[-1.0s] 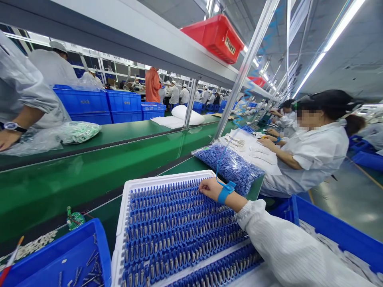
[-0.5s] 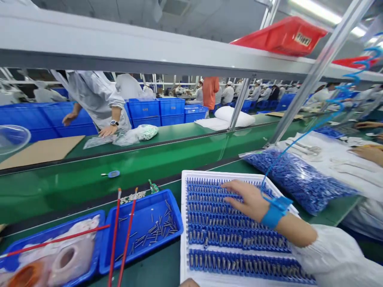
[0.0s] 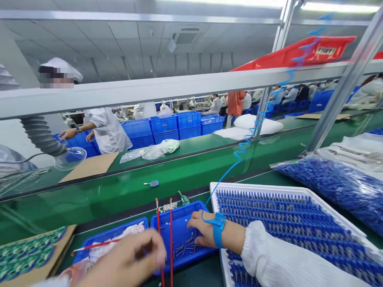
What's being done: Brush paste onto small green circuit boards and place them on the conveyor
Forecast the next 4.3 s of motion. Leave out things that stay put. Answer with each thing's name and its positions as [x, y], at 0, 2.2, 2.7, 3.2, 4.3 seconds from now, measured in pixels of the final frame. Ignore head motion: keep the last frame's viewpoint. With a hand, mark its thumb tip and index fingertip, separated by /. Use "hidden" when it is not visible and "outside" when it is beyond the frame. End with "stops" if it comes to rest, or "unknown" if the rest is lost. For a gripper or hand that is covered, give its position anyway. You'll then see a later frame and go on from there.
bunch of small metal springs: hidden [185, 242] [187, 238] [189, 235] [208, 261]
right hand: [198, 243]/[189, 228] [188, 248]/[178, 240] [194, 245]/[184, 235] [194, 234]/[188, 233] [218, 254]/[195, 250]

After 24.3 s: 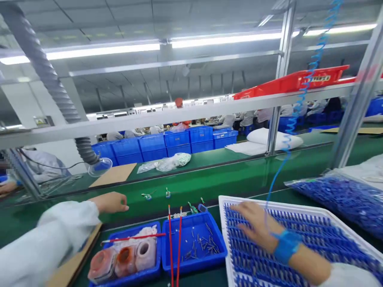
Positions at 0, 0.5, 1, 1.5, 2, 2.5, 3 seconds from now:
red brush with wide tip: [171, 246] [171, 246] [178, 217] [172, 228] [186, 195] [218, 180] [216, 187]
red brush with narrow tip: [180, 246] [180, 246] [179, 216] [180, 227] [186, 192] [224, 182] [216, 192]
small green circuit board: [168, 193] [172, 191] [166, 173] [164, 184] [153, 173] [171, 200] [173, 203]
left hand: [127, 208]/[124, 207] [173, 198]/[176, 190] [170, 176]/[170, 172] [166, 187]/[170, 182] [156, 177]/[158, 170] [173, 212]/[174, 199] [175, 215]/[177, 201]

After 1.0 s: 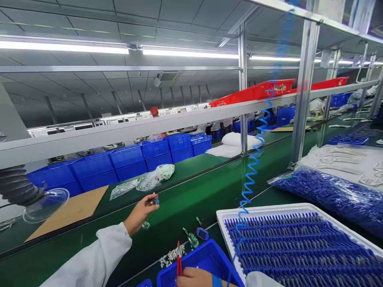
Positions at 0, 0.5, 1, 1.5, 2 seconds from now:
red brush with wide tip: [178, 263] outside [196, 243] [269, 233] [257, 237]
red brush with narrow tip: [181, 265] outside [199, 245] [279, 234] [263, 250]
small green circuit board: [154, 201] [156, 227] [138, 219] [171, 254] [174, 258]
left hand: [159, 203]/[158, 196] [159, 228]/[161, 216] [142, 220]/[144, 204] [176, 273]/[172, 245] [179, 276]/[177, 247]
right hand: outside outside/[175, 284] [195, 235]/[190, 230] [248, 219]/[253, 221] [228, 226]/[235, 225]

